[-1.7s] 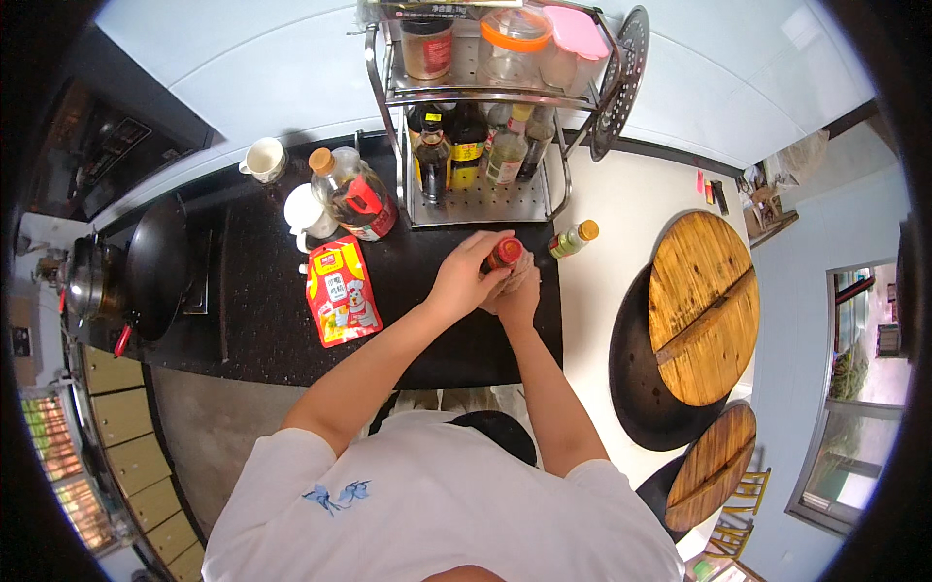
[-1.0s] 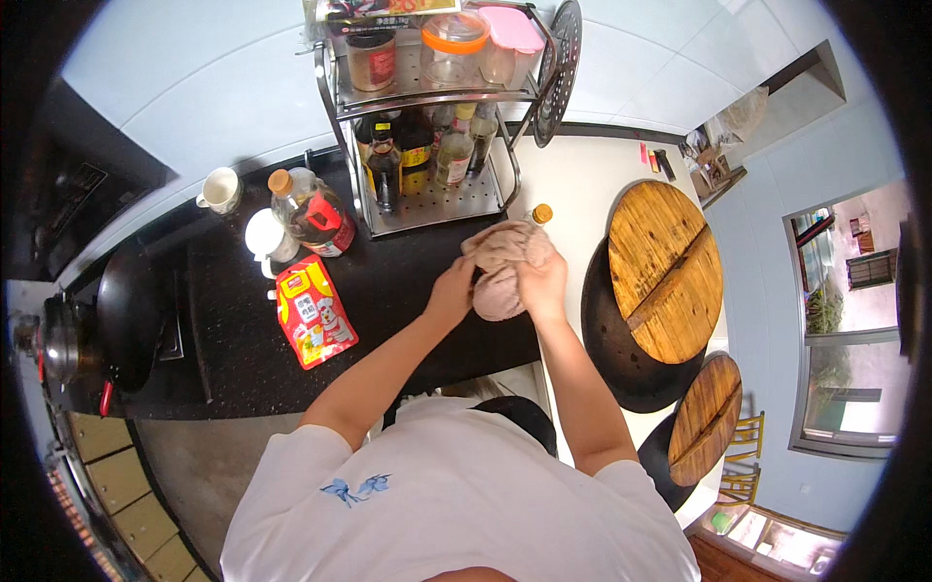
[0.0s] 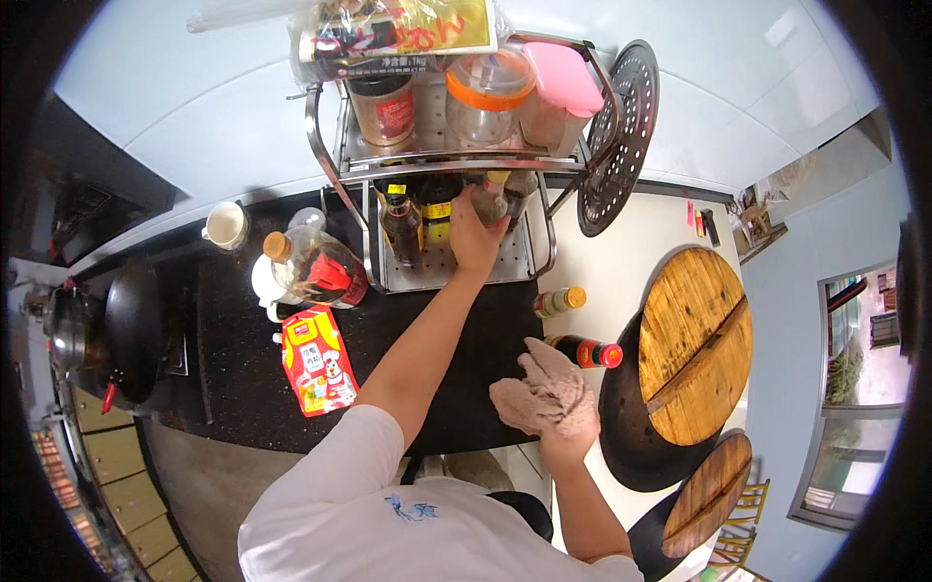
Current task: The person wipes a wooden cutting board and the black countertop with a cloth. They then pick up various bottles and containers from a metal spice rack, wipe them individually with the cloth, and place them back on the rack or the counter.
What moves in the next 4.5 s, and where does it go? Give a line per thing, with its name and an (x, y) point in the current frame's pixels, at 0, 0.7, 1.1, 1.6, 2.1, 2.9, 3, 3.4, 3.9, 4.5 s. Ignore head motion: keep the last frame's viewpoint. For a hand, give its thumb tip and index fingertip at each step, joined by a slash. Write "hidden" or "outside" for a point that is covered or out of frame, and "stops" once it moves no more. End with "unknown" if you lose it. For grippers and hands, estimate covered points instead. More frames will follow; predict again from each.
pinkish-beige cloth: (542, 390) (478, 337) (510, 350) (440, 343) (464, 360) (478, 367) (481, 366) (458, 360) (497, 395) (502, 406)
clear bottle with pale yellow cap: (489, 201) (461, 342) (461, 344) (459, 341) (466, 335) (465, 343) (461, 344) (462, 346) (506, 341) (539, 338)
left hand: (508, 216)/(471, 185) (476, 349)/(466, 316) (467, 357)/(466, 319) (455, 363)/(448, 323) (439, 363)/(442, 324) (473, 345)/(452, 312) (457, 352)/(448, 310) (446, 360)/(455, 321) (488, 357)/(498, 314) (452, 271)/(394, 238)
right hand: (537, 412)/(560, 375) (483, 328)/(480, 305) (536, 356)/(550, 314) (443, 341)/(473, 305) (471, 354)/(489, 325) (475, 354)/(491, 324) (474, 356)/(491, 321) (453, 351)/(481, 327) (510, 392)/(512, 373) (504, 413)/(510, 394)

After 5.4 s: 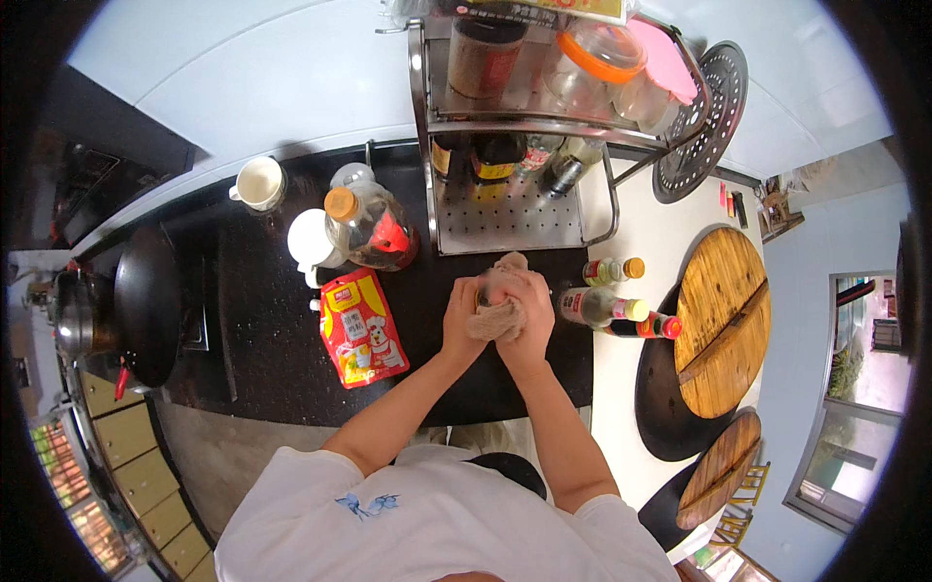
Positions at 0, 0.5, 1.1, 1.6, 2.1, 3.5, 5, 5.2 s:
pinkish-beige cloth: (498, 303) (495, 325) (524, 355) (515, 323) (494, 330) (521, 289) (506, 217) (532, 197)
dark bottle with yellow-tagged black cap: (488, 295) (492, 307) (487, 326) (488, 323) (480, 338) (615, 357) stops
left hand: (504, 308)/(488, 283) (500, 318)/(476, 282) (493, 340)/(468, 296) (474, 353)/(463, 310) (476, 347)/(472, 308) (463, 297)/(430, 259) (516, 263)/(526, 225) (566, 251)/(574, 222)
right hand: (489, 305)/(496, 283) (481, 307)/(508, 280) (509, 343)/(531, 306) (504, 322)/(508, 313) (484, 345)/(506, 312) (539, 275)/(563, 255) (579, 210)/(621, 201) (577, 209)/(619, 200)

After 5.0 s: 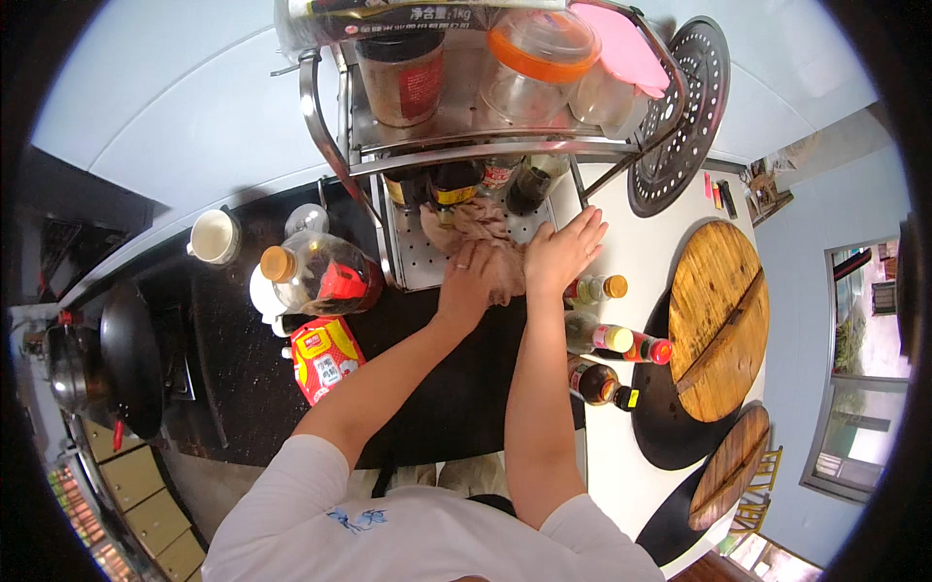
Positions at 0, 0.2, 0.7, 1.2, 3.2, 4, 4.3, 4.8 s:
pinkish-beige cloth: (473, 240) (498, 215) (463, 269) (439, 337) (458, 347) (470, 350) (480, 349) (479, 337)
dark bottle with red neck and yellow cap: (403, 189) (403, 189) (403, 189) hidden (476, 401) (489, 377) (487, 371) (500, 378)
left hand: (489, 287)/(495, 246) (540, 269)/(546, 237) (455, 312)/(454, 295) (444, 387)/(433, 352) (471, 372)/(470, 339) (467, 362)/(478, 334) (478, 339)/(486, 318) (475, 346)/(479, 328)
right hand: (549, 225)/(593, 209) (546, 225)/(591, 208) (530, 227)/(570, 198) (402, 157)/(416, 146) (492, 379)/(502, 349) (496, 386)/(486, 359) (486, 384)/(495, 357) (518, 380)/(507, 361)

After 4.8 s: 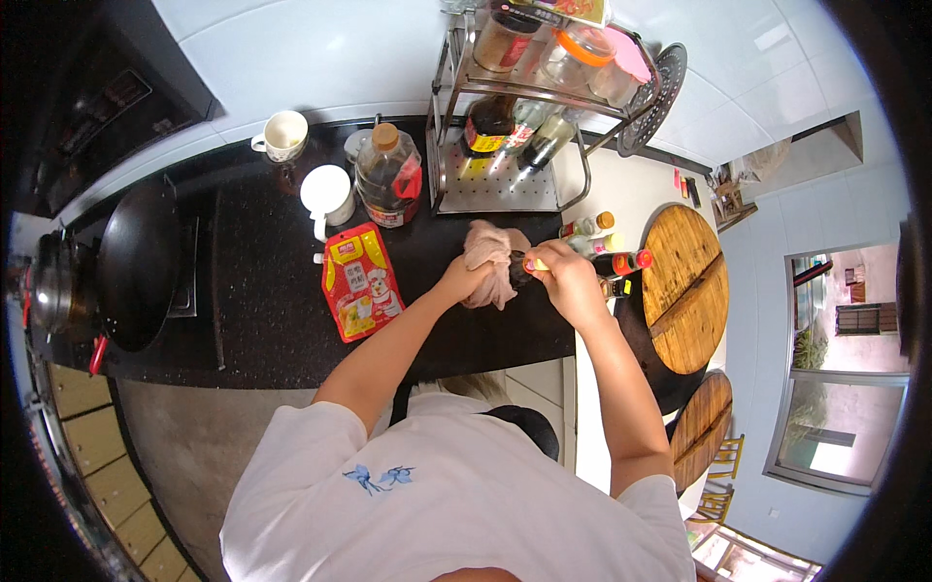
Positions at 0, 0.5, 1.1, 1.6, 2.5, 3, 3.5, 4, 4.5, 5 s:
pinkish-beige cloth: (492, 260) (456, 267) (432, 298) (430, 278) (445, 270) (442, 264) (382, 301) (326, 313) (436, 282) (434, 262)
dark bottle with red neck and yellow cap: (526, 266) (535, 239) (539, 235) stops
dark bottle with yellow label and gold cap: (488, 127) (488, 127) (478, 130) (493, 250) (478, 278) (470, 271) (410, 266) (323, 244) (333, 251) (333, 251)
red and yellow seasoning pouch: (360, 282) (360, 282) (360, 282) (360, 282) (360, 282) (360, 282) (344, 272) (262, 305) stops
left hand: (489, 266)/(491, 255) (457, 269)/(451, 254) (444, 313)/(434, 290) (429, 295)/(421, 269) (442, 255)/(443, 251) (441, 251)/(444, 237) (369, 293)/(369, 283) (302, 298)/(312, 289) (445, 292)/(442, 278) (453, 289)/(449, 267)
right hand: (538, 272)/(532, 252) (567, 232)/(559, 219) (492, 103)/(503, 98) (487, 247)/(495, 228) (478, 288)/(476, 261) (462, 271)/(488, 258) (404, 265)/(423, 254) (313, 253)/(334, 227) (516, 117)/(546, 110) (521, 132)/(542, 125)

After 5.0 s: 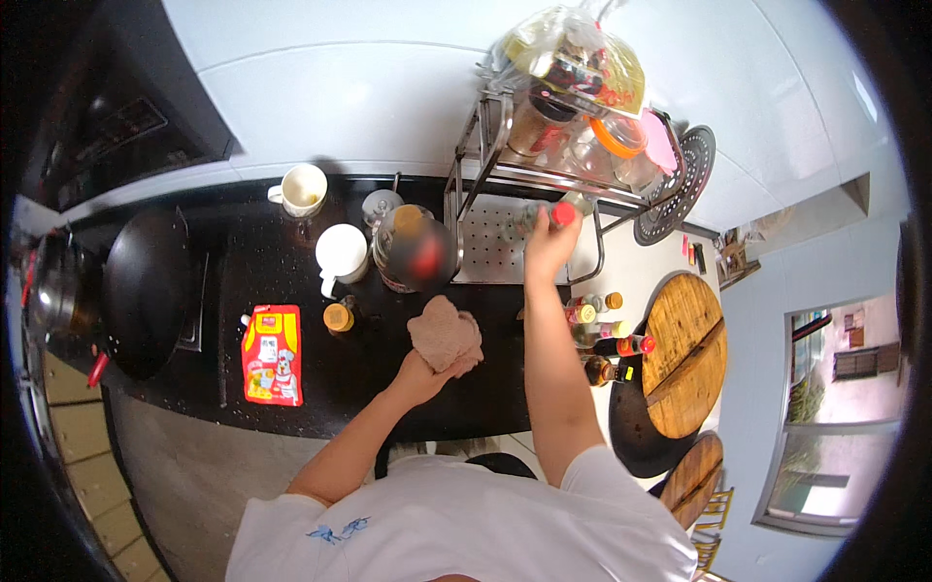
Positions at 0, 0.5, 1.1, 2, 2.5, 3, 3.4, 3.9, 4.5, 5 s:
pinkish-beige cloth: (444, 335) (445, 354) (502, 343) (470, 334) (448, 347) (469, 343) (480, 330) (451, 361) (438, 391) (449, 384)
clear bottle with red cap: (540, 220) (491, 340) (503, 347) (493, 339) (477, 349) (495, 359) (493, 360) (490, 363) (402, 307) (401, 305)
left hand: (462, 363)/(459, 340) (440, 376)/(443, 365) (502, 365)/(515, 335) (469, 326)/(486, 310) (436, 325)/(443, 323) (462, 334)/(469, 330) (488, 329)/(491, 322) (449, 361)/(448, 352) (431, 377)/(429, 379) (441, 359)/(443, 368)
right hand: (540, 209)/(561, 202) (492, 343)/(506, 323) (481, 349)/(496, 325) (485, 356)/(492, 328) (485, 360)/(486, 333) (486, 357)/(512, 353) (496, 369)/(500, 354) (507, 363)/(509, 351) (403, 309)/(402, 292) (447, 279)/(461, 262)

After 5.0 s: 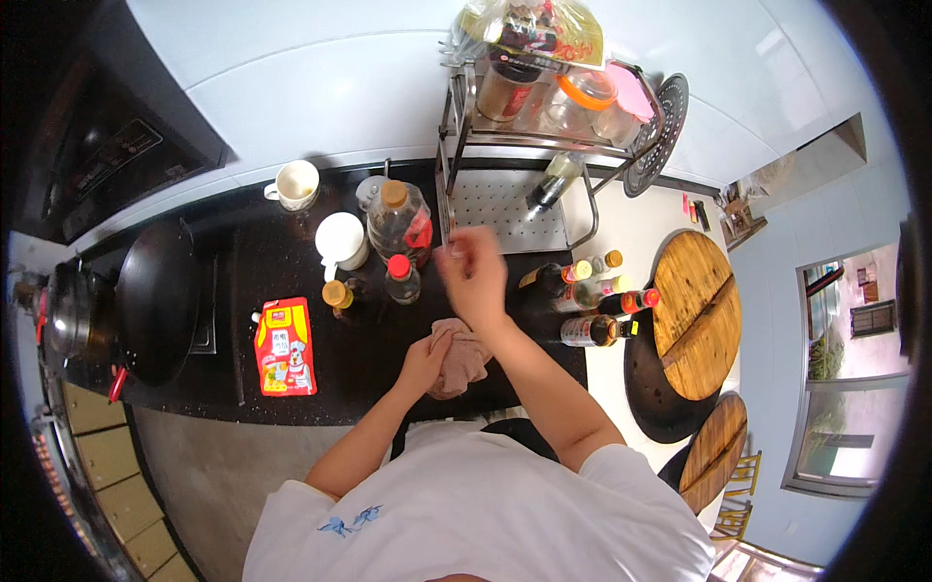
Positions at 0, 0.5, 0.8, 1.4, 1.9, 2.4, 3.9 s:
pinkish-beige cloth: (459, 358) (458, 360) (458, 363) (497, 319) (501, 371) (481, 396) (401, 387)
tall glass bottle with gold cap: (553, 182) (545, 190) (545, 204) (545, 324) (562, 371) (520, 377) (448, 329)
left hand: (449, 332)/(453, 342) (447, 345)/(450, 353) (466, 356)/(460, 349) (520, 356)/(504, 306) (523, 407)/(531, 356) (521, 432)/(517, 364) (421, 410)/(409, 403)
right hand: (444, 249)/(456, 231) (575, 144)/(587, 153) (545, 186)/(556, 184) (564, 291)/(562, 281) (624, 308)/(596, 313) (571, 322)/(555, 286) (436, 345)/(454, 310)

